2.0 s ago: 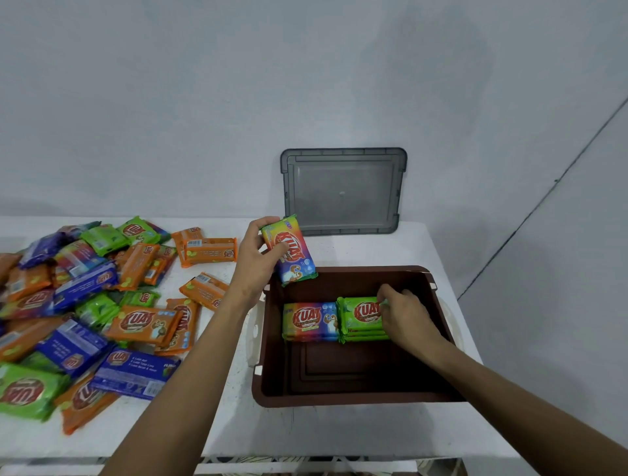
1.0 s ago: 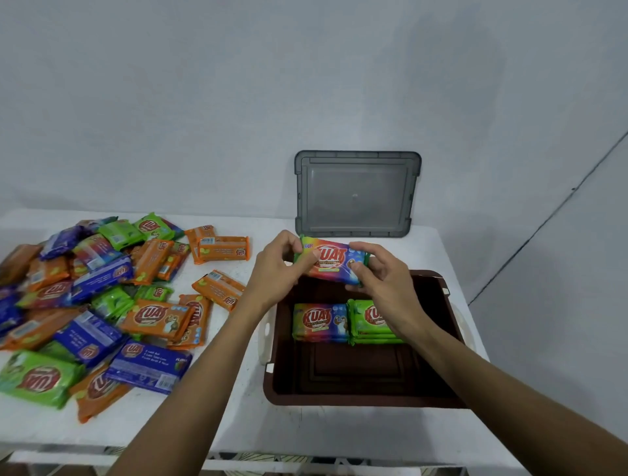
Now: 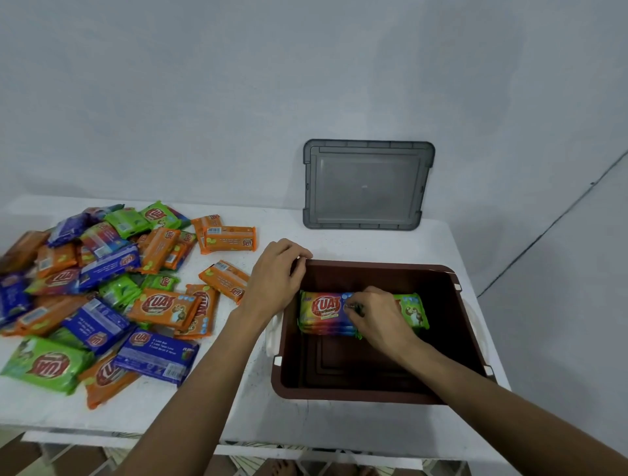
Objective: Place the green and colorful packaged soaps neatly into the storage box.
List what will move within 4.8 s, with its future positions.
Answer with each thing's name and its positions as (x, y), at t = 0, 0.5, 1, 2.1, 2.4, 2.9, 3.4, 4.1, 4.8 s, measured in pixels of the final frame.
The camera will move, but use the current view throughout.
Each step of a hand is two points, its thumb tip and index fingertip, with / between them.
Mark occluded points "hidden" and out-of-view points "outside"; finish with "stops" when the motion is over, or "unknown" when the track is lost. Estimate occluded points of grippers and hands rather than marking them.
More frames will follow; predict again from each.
green soap packet: (161, 216) (161, 216) (161, 216) (150, 209) (150, 207) (173, 185) (184, 194) (200, 189) (243, 189)
rainbow soap packet: (180, 217) (180, 217) (180, 217) (180, 217) (180, 217) (180, 217) (181, 222) (167, 211) (186, 202)
left hand: (301, 257)/(307, 255) (296, 269)/(301, 254) (177, 266)/(180, 256) (124, 233)/(126, 222) (126, 234)/(128, 223) (151, 216)/(147, 210) (182, 217)/(163, 206) (166, 208)/(154, 190) (181, 186)/(170, 188)
right hand: (348, 304)/(346, 300) (341, 280)/(340, 282) (236, 225)/(237, 230) (145, 227)/(168, 216) (156, 220)/(167, 210) (181, 189)/(185, 183) (191, 196)/(194, 190) (208, 192)/(209, 185) (261, 191)/(257, 177)

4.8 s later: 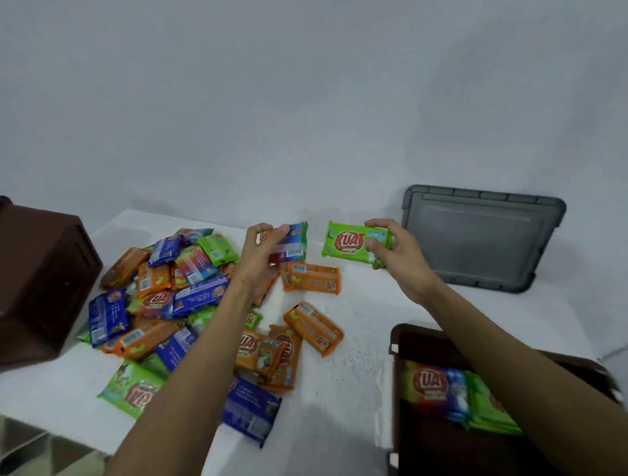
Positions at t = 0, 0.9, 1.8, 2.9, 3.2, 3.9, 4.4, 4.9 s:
green soap packet: (356, 242) (555, 370) (540, 411) (576, 441) stops
rainbow soap packet: (285, 242) (414, 282) (449, 301) (479, 333) (484, 342) (452, 387) (440, 387) (441, 388)
left hand: (287, 230)/(274, 229) (408, 253)/(417, 272) (442, 278)/(449, 282) (460, 306)/(468, 293) (455, 318)/(463, 305) (403, 321)/(419, 315) (407, 326)/(417, 321) (407, 328)/(415, 320)
right hand: (367, 241)/(364, 227) (550, 345)/(539, 333) (535, 398)/(529, 377) (515, 336)/(501, 311) (500, 341)/(494, 317) (458, 387)/(453, 354) (452, 394)/(447, 358) (470, 376)/(462, 356)

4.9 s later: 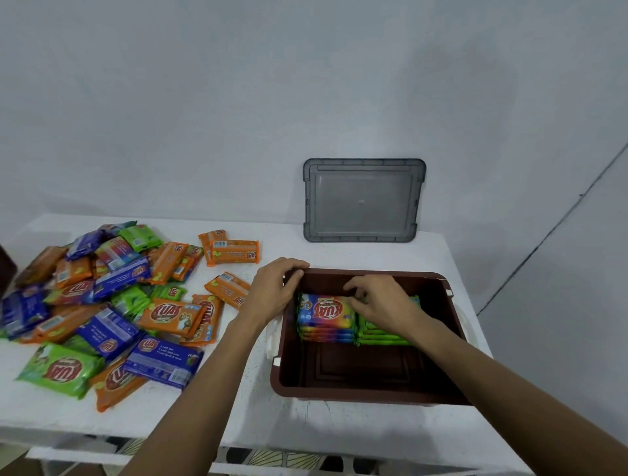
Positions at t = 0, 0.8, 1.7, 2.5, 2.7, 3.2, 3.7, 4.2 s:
left hand: (299, 270)/(306, 263) (299, 270)/(307, 263) (299, 269)/(307, 263) (298, 270)/(306, 263) (297, 269)/(304, 265) (197, 271)/(198, 268) (161, 267)/(152, 254) (158, 263)/(154, 257)
right hand: (345, 296)/(343, 285) (323, 337)/(329, 293) (338, 311)/(334, 288) (336, 307)/(338, 294) (329, 270)/(329, 270) (236, 245)/(239, 245) (199, 251)/(189, 238) (198, 265)/(181, 246)

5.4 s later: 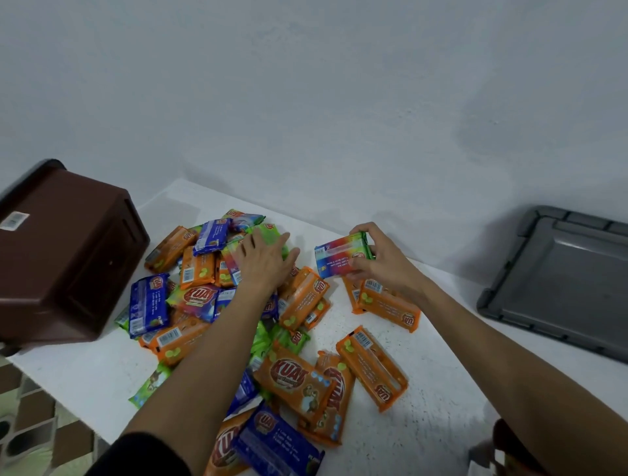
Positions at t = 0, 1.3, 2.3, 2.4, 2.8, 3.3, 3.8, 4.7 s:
rainbow soap packet: (343, 255) (415, 282) outside outside outside outside outside outside
green soap packet: (268, 238) (337, 269) (518, 367) (525, 371) (540, 387) (545, 405) (543, 407) (555, 419)
left hand: (295, 247)/(284, 232) (329, 270)/(329, 247) (524, 376)/(516, 338) (532, 381)/(523, 342) (547, 396)/(538, 355) (556, 417)/(545, 370) (553, 420)/(542, 373) (581, 420)/(562, 360)
right hand: (348, 260)/(350, 236) (434, 291)/(430, 262) outside outside outside outside outside outside

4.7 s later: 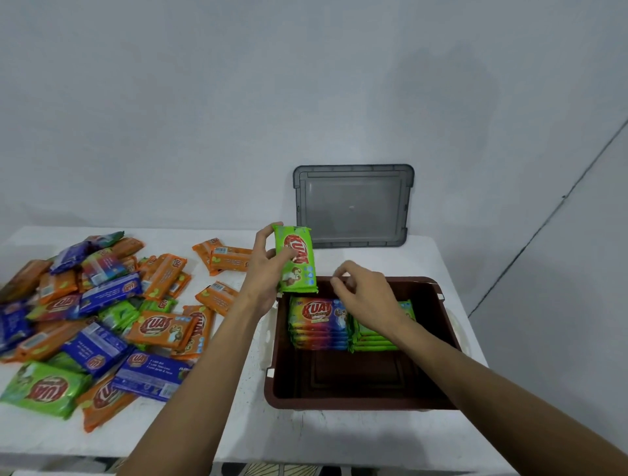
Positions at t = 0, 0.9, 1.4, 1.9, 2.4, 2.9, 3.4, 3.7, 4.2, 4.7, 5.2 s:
green soap packet: (295, 259) (365, 279) (381, 309) (378, 313) stops
green soap packet: (157, 306) (157, 306) (157, 306) (157, 306) (157, 306) (157, 306) (157, 306) (157, 306) (155, 306) (162, 304) (154, 272)
left hand: (298, 250)/(285, 226) (319, 261)/(314, 262) (309, 274)/(310, 270) (307, 276)/(310, 272) (307, 287)/(309, 272) (228, 296)/(229, 285) (128, 325)/(118, 316) (111, 340)/(102, 329) stops
right hand: (334, 277)/(334, 278) (384, 277)/(377, 256) (399, 302)/(389, 287) (406, 313)/(394, 297) (393, 291)/(391, 284) (294, 252)/(295, 242) (185, 277)/(179, 266) (170, 303)/(135, 296) (163, 311)/(129, 300) (177, 310)/(148, 294) (168, 276)/(151, 255)

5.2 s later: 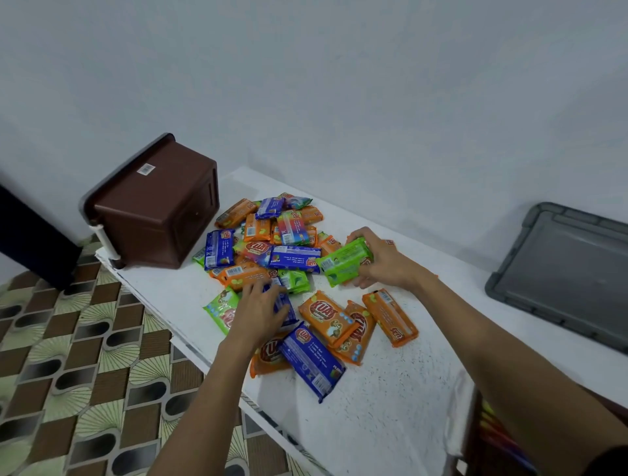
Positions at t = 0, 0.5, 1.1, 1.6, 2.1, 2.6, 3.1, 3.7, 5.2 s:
green soap packet: (344, 261) (335, 251) (329, 247) (334, 260) (357, 256) (429, 263) (569, 297) (618, 350) outside
rainbow soap packet: (254, 250) (254, 250) (256, 248) (260, 257) (264, 260) (318, 254) (417, 265) (488, 279) (505, 306)
blue soap packet: (293, 258) (293, 258) (289, 258) (298, 259) (305, 270) (309, 277) (312, 284) stops
left hand: (288, 302)/(284, 284) (267, 268)/(263, 248) (278, 268)/(272, 241) (282, 268)/(257, 241) (285, 274)/(261, 233) (342, 272)/(316, 230) (435, 278)/(417, 249) (510, 288)/(490, 262) (514, 305)/(509, 297)
right hand: (356, 272)/(349, 245) (346, 254)/(340, 235) (339, 245)/(335, 231) (348, 256)/(339, 243) (357, 238)/(361, 242) (432, 229)/(418, 252) (618, 261)/(514, 261) outside/(573, 319) outside

